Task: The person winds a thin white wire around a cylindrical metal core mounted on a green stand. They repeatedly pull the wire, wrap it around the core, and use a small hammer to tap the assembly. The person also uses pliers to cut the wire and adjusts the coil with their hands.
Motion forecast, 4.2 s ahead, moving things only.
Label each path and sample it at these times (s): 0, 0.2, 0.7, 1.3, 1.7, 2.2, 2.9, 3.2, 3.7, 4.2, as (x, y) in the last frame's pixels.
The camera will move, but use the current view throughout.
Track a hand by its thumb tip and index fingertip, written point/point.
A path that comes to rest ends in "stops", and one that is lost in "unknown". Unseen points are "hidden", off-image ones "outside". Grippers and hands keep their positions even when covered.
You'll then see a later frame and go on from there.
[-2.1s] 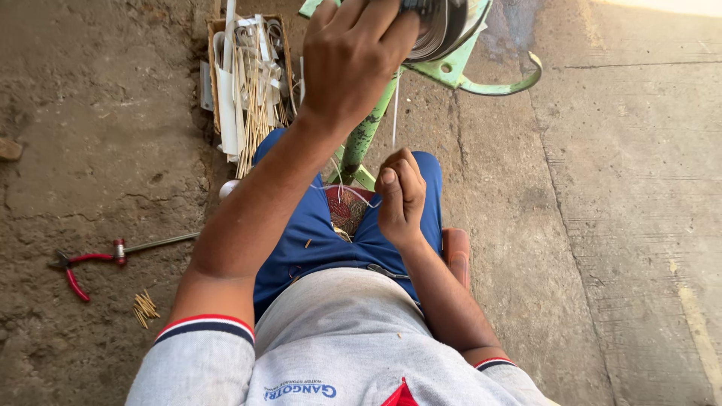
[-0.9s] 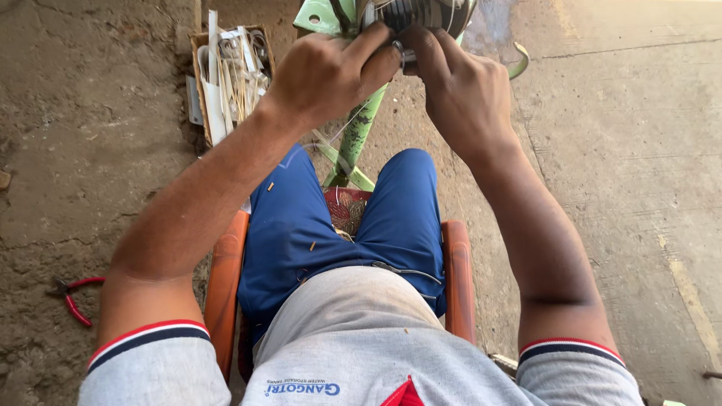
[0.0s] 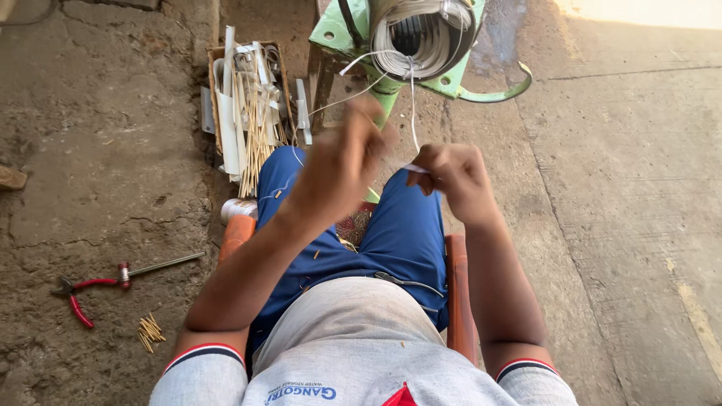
white tying string: (414, 130) (406, 87) (409, 110) (418, 99) (329, 58) (320, 42) (467, 102) (467, 102) (467, 102) (398, 75)
black cutting pliers: hidden hidden hidden hidden hidden hidden hidden hidden (424, 217) (392, 108)
left hand: (389, 135)/(378, 116) (359, 73)/(341, 52) (389, 94)/(383, 81) (394, 107)/(386, 92) (256, 48)/(239, 68) (201, 20)/(212, 53) (399, 81)/(401, 59) (380, 71)/(388, 49) (409, 83)/(421, 73) (378, 94)/(365, 90)
right hand: (431, 152)/(413, 179) (431, 126)/(416, 88) (435, 129)/(416, 129) (413, 105)/(416, 93) (472, 84)/(475, 89) (433, 63)/(438, 72) (400, 283)/(399, 272) (418, 279)/(415, 274) (430, 230)/(430, 241) (411, 135)/(385, 127)

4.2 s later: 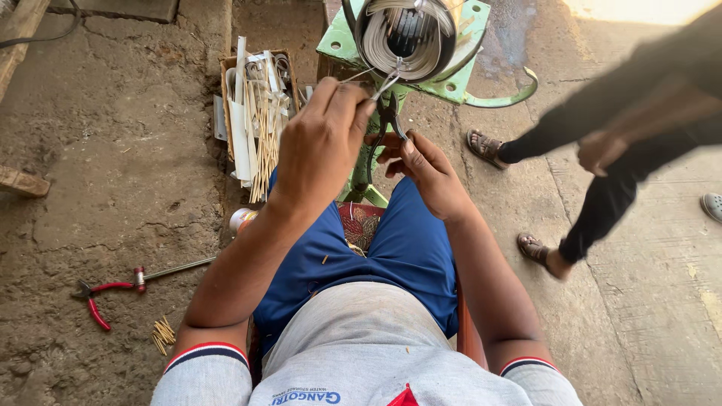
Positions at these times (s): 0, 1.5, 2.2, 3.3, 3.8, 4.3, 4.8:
cylindrical metal stator with white windings: (408, 34) (408, 34) (408, 34) (411, 13) (413, 13) (407, 12) (420, 16)
black cutting pliers: (389, 115) (345, 188) (221, 254) hidden hidden hidden hidden
left hand: (372, 103)/(359, 99) (307, 211)/(297, 174) (227, 241)/(212, 235) (385, 57)/(385, 40) (390, 60)/(390, 40) (384, 61)/(389, 47) (380, 72)/(382, 51)
right hand: (408, 142)/(383, 134) (345, 220)/(346, 194) (357, 235)/(361, 228) (401, 77)/(406, 48) (401, 79)/(407, 45) (400, 82)/(405, 46) (414, 83)/(409, 56)

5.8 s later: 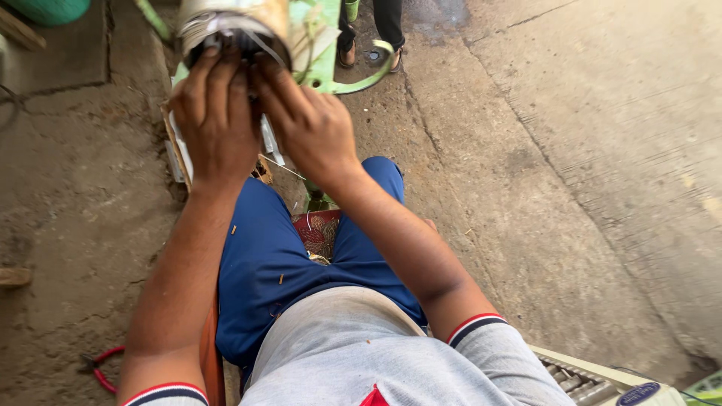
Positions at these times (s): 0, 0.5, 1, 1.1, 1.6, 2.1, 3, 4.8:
cylindrical metal stator with white windings: (235, 28) (266, 34) (281, 35) (282, 36) (287, 31) (282, 33) (312, 35) hidden
green swivel stand: (310, 62) (275, 128) (275, 128) (275, 128) (275, 128) (287, 96) (269, 103) (165, 134)
left hand: (244, 88)/(238, 72) (266, 90)/(259, 81) (276, 89)/(266, 71) (272, 86)/(266, 74) (276, 89)/(265, 74) outside (210, 71)/(195, 48) unknown
right hand: (277, 107)/(260, 73) (279, 101)/(261, 74) (284, 108)/(269, 71) (279, 105)/(268, 71) (289, 98)/(274, 68) (277, 133)/(270, 79) (356, 213)/(362, 188) (326, 230)/(322, 210)

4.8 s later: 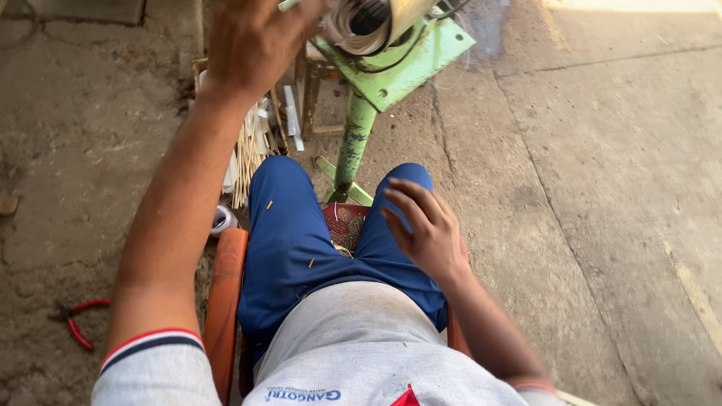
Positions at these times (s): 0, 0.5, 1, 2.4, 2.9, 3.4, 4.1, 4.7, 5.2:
cylindrical metal stator with white windings: hidden (367, 13) (363, 20) (363, 20) (391, 16) (382, 16) stops
right hand: (381, 212)/(385, 192) (345, 71)/(342, 24) (344, 135)/(351, 94) (386, 86)/(407, 40) (373, 93)/(380, 44) (372, 72)/(372, 25) (380, 69)/(374, 28) (387, 67)/(371, 31) (382, 74)/(373, 33)

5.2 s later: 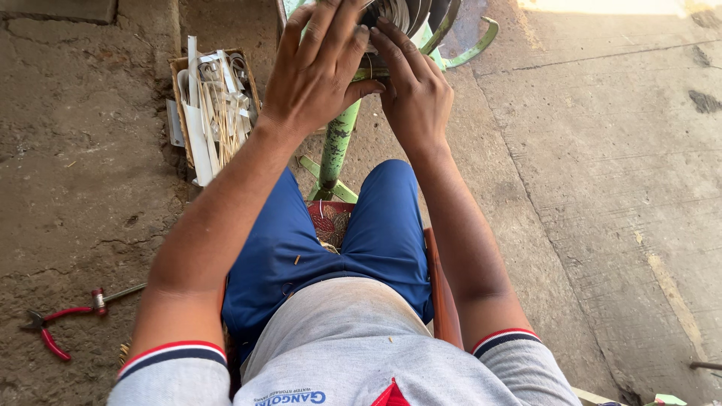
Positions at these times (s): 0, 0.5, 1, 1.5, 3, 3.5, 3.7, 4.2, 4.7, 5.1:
left hand: (367, 74)/(359, 20) (346, 54)/(352, 31) (343, 52)/(352, 37) (341, 100)/(361, 79) (306, 243)/(303, 244) (307, 245)/(303, 247) (309, 247)/(309, 246) (312, 246)/(310, 245) (316, 247)/(314, 248) (316, 244)/(311, 240)
right hand: (382, 73)/(376, 32) (387, 64)/(378, 30) (385, 62)/(376, 32) (381, 116)/(390, 86) (327, 258)/(320, 245) (329, 255)/(324, 243) (329, 253)/(326, 243) (335, 257)/(327, 245) (339, 259)/(331, 245) (328, 259)/(321, 247)

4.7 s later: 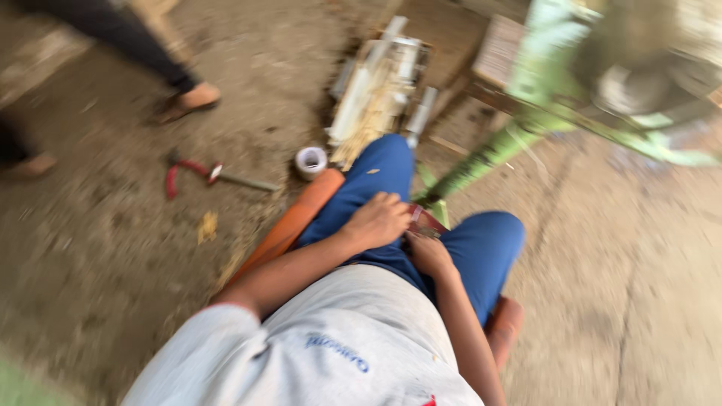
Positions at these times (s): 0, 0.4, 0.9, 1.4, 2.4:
left hand: (403, 225)/(399, 225) (405, 222)/(402, 216) (403, 221)/(401, 215) (442, 163)/(441, 159) (438, 27)/(433, 23)
right hand: (406, 251)/(406, 235) (399, 244)/(397, 231) (400, 241)/(395, 222) (460, 227)/(460, 217) (567, 306)/(583, 294)

